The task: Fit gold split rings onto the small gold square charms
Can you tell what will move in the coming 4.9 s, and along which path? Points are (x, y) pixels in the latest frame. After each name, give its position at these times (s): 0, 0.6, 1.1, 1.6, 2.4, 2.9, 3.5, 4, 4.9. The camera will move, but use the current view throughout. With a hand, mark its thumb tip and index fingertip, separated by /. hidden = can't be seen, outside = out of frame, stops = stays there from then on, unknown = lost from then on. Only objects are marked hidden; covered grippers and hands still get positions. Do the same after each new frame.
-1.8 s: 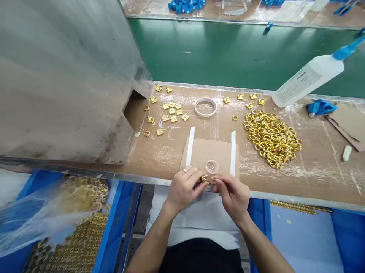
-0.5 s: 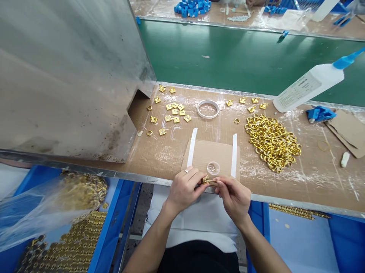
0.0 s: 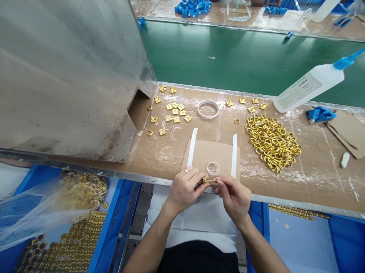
thin glue applicator stick: (213, 181) (213, 181) (213, 181) (213, 181) (213, 180) (213, 181) (215, 180) (220, 168) (214, 179)
right hand: (219, 181)/(215, 181) (219, 181)/(215, 182) (218, 182)/(214, 182) (218, 181)/(214, 182) (217, 181)/(215, 181) (217, 182)/(215, 181) (222, 181)/(220, 180) (226, 169)/(222, 169) (223, 180)/(219, 179)

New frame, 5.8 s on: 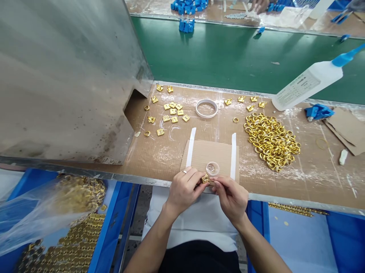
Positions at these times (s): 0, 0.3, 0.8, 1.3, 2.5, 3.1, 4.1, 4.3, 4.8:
small gold square charm: (205, 179) (205, 179) (206, 179) (205, 179) (203, 226) (203, 257) (114, 224) (79, 236) outside
left hand: (210, 181)/(206, 177) (210, 181)/(206, 177) (210, 180)/(206, 178) (208, 180)/(205, 177) (207, 230)/(206, 227) (207, 266)/(209, 252) (97, 241)/(126, 206) (59, 252)/(100, 214) outside/(40, 259)
right hand: (217, 181)/(212, 181) (217, 181)/(212, 181) (217, 180)/(212, 180) (225, 178)/(222, 176) (199, 236)/(209, 236) outside/(205, 266) (151, 194)/(161, 188) (111, 208)/(116, 206) outside

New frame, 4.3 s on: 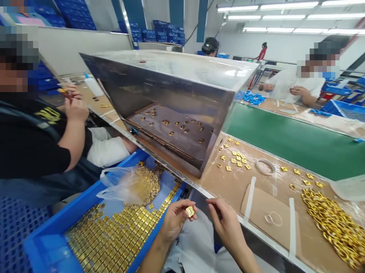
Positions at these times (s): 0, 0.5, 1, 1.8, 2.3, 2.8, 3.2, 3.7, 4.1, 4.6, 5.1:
small gold square charm: (190, 212) (162, 219) (158, 210) (225, 249) (265, 252) (267, 244) (261, 242) (251, 241) (247, 241) (251, 250) (248, 252)
gold split ring: hidden hidden hidden (254, 269) (283, 256) (283, 250) (268, 243) (254, 241) (248, 240) (252, 249) (251, 251)
left hand: (190, 214)/(195, 205) (160, 222)/(165, 213) (156, 213)/(161, 204) (227, 259)/(222, 239) (268, 259)/(259, 243) (271, 247)/(261, 238) (267, 250)/(257, 235) (256, 249)/(250, 237) (253, 253)/(248, 240) (251, 255)/(249, 245) (253, 258)/(245, 256)
right hand: (209, 204)/(205, 205) (164, 139)/(163, 136) unknown

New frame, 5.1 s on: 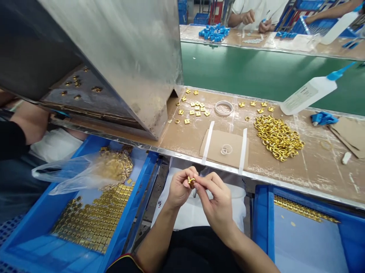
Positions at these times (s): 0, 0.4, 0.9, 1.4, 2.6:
small gold square charm: (190, 182) (193, 182) (196, 181) (200, 177) (194, 180)
gold split ring: (193, 180) (196, 180) (199, 180) (203, 177) (198, 179)
left hand: (187, 185)/(193, 186) (193, 178)/(195, 186) (195, 174)/(197, 186) (198, 169)/(202, 183) (191, 173)/(197, 186)
right hand: (198, 183)/(192, 178) (200, 183)/(196, 179) (204, 184)/(201, 184) (206, 180)/(205, 179) (204, 182)/(200, 185)

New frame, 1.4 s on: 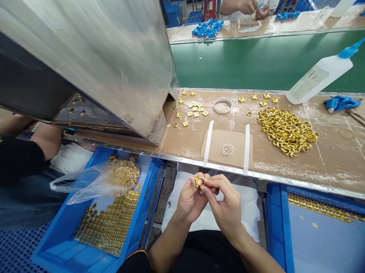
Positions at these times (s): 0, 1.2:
small gold square charm: (197, 183) (191, 187)
left hand: (194, 174)/(200, 188) (186, 180)/(195, 192)
right hand: (204, 185)/(202, 185) (202, 188)/(196, 192)

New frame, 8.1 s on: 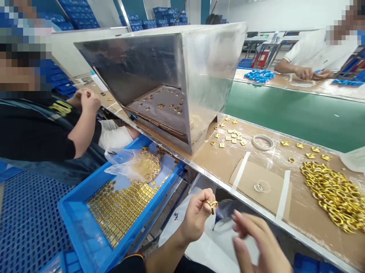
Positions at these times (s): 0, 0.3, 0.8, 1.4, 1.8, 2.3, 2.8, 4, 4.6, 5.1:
small gold square charm: (212, 207) (218, 216) (224, 221) (232, 227) (232, 228) (232, 230) (234, 234) (232, 220) (230, 214) (230, 214)
gold split ring: (215, 205) (222, 211) (227, 215) (231, 220) (233, 221) (232, 222) (234, 226) (235, 226) (230, 221) (230, 222)
left hand: (210, 204)/(211, 211) (222, 219)/(218, 220) (233, 231)/(224, 223) (242, 232)/(234, 225) (243, 233)/(233, 226) (239, 230)/(233, 231) (241, 236)/(236, 236) (230, 229)/(236, 216) (231, 219)/(237, 212) (232, 222)/(235, 215)

